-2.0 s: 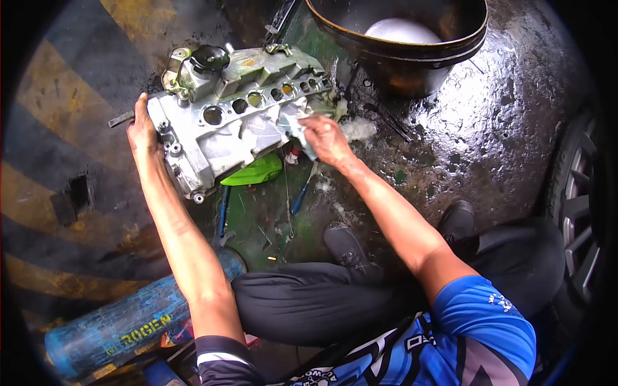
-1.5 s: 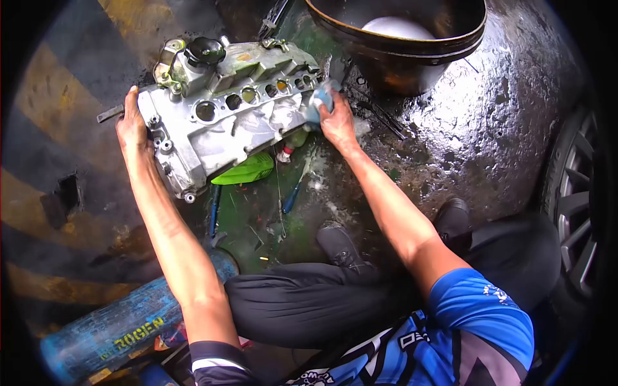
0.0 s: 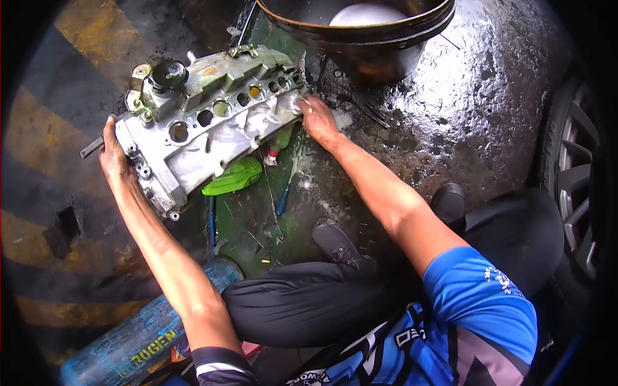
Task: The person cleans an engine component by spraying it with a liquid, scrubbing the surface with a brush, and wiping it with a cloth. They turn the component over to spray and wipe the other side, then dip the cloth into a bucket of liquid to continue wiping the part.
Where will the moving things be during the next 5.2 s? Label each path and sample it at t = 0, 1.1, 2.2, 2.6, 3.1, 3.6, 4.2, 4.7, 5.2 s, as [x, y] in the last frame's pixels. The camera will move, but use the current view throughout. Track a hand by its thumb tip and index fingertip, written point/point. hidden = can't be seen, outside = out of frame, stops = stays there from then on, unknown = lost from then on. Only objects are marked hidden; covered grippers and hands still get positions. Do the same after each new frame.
soapy blue-green cloth: [299, 104] [303, 100] [284, 106] [263, 133] [307, 132] [276, 139] [216, 190] [205, 203] [259, 153]
right hand: [307, 113]/[297, 103] [304, 101]/[302, 99] [289, 112]/[283, 102] [269, 143]/[257, 126] [305, 140]/[308, 130] [274, 144]/[270, 143] [216, 198]/[213, 177] [219, 216]/[205, 201] [260, 165]/[259, 146]

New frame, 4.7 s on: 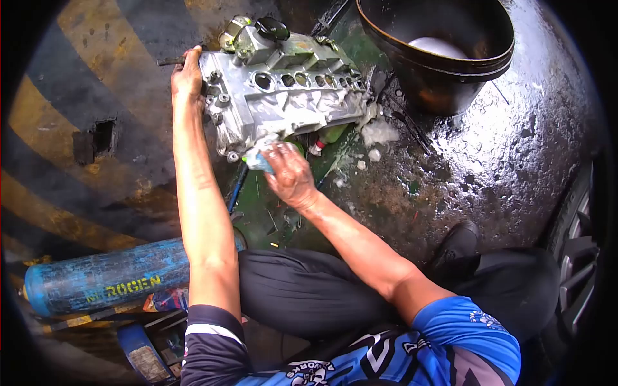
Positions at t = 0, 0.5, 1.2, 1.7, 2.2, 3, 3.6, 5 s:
soapy blue-green cloth: [261, 154] [325, 129] [298, 72] [305, 53] [296, 59] [270, 68] [305, 76] [326, 60]
right hand: [268, 172]/[263, 151] [321, 140]/[327, 123] [300, 82]/[301, 66] [303, 65]/[311, 45] [295, 76]/[294, 58] [281, 84]/[273, 68] [308, 88]/[305, 70] [323, 63]/[332, 52]

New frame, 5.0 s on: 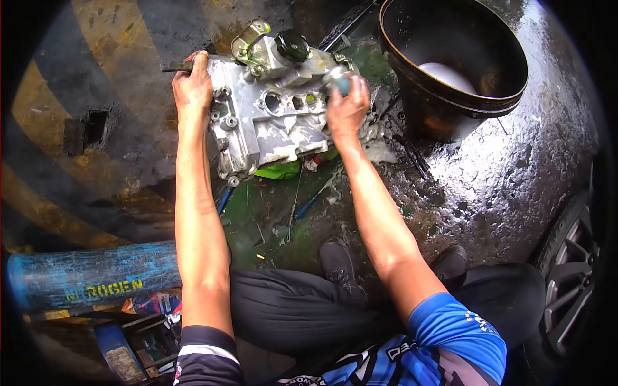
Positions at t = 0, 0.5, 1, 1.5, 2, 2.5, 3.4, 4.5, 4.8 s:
soapy blue-green cloth: [339, 83] [328, 86] [356, 93] [350, 94] [359, 86] [367, 91] [359, 73] [339, 70] [375, 70]
left hand: [202, 53]/[204, 58] [202, 55]/[203, 57] [203, 56]/[206, 59] [201, 54]/[204, 58] [199, 60]/[204, 65] [194, 69]/[198, 70] [189, 82]/[197, 79] [194, 72]/[200, 68] [196, 73]/[204, 68]
right hand: [335, 86]/[346, 75] [318, 99]/[323, 86] [359, 93]/[365, 90] [346, 95]/[350, 94] [355, 91]/[358, 89] [363, 96]/[370, 91] [357, 78]/[357, 70] [346, 88]/[342, 71] [381, 86]/[378, 71]

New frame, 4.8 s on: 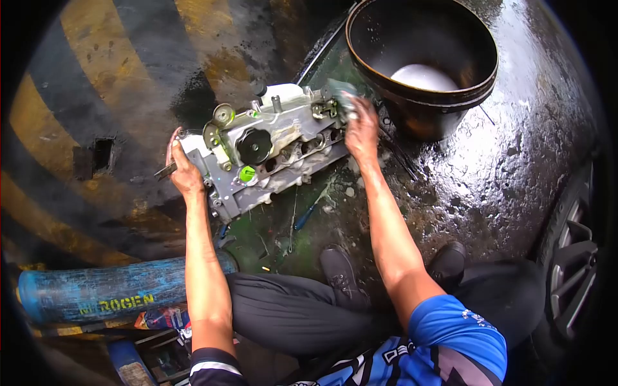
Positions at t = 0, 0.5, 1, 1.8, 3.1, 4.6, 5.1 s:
silver engine valve cover: [267, 147] [263, 146] [267, 146] [267, 148] [267, 168] stops
soapy blue-green cloth: [344, 98] [317, 124] [336, 109] [351, 102] [354, 133] [346, 134] [347, 135]
left hand: [175, 143]/[182, 132] [173, 147]/[183, 136] [175, 150]/[187, 140] [183, 160]/[170, 150] [163, 169]/[175, 163] [166, 173]/[165, 168] [169, 172]/[170, 170]
right hand: [351, 114]/[347, 99] [335, 119]/[315, 122] [356, 116]/[338, 106] [363, 117]/[357, 103] [366, 146]/[362, 134] [346, 142]/[347, 134] [341, 146]/[339, 138]

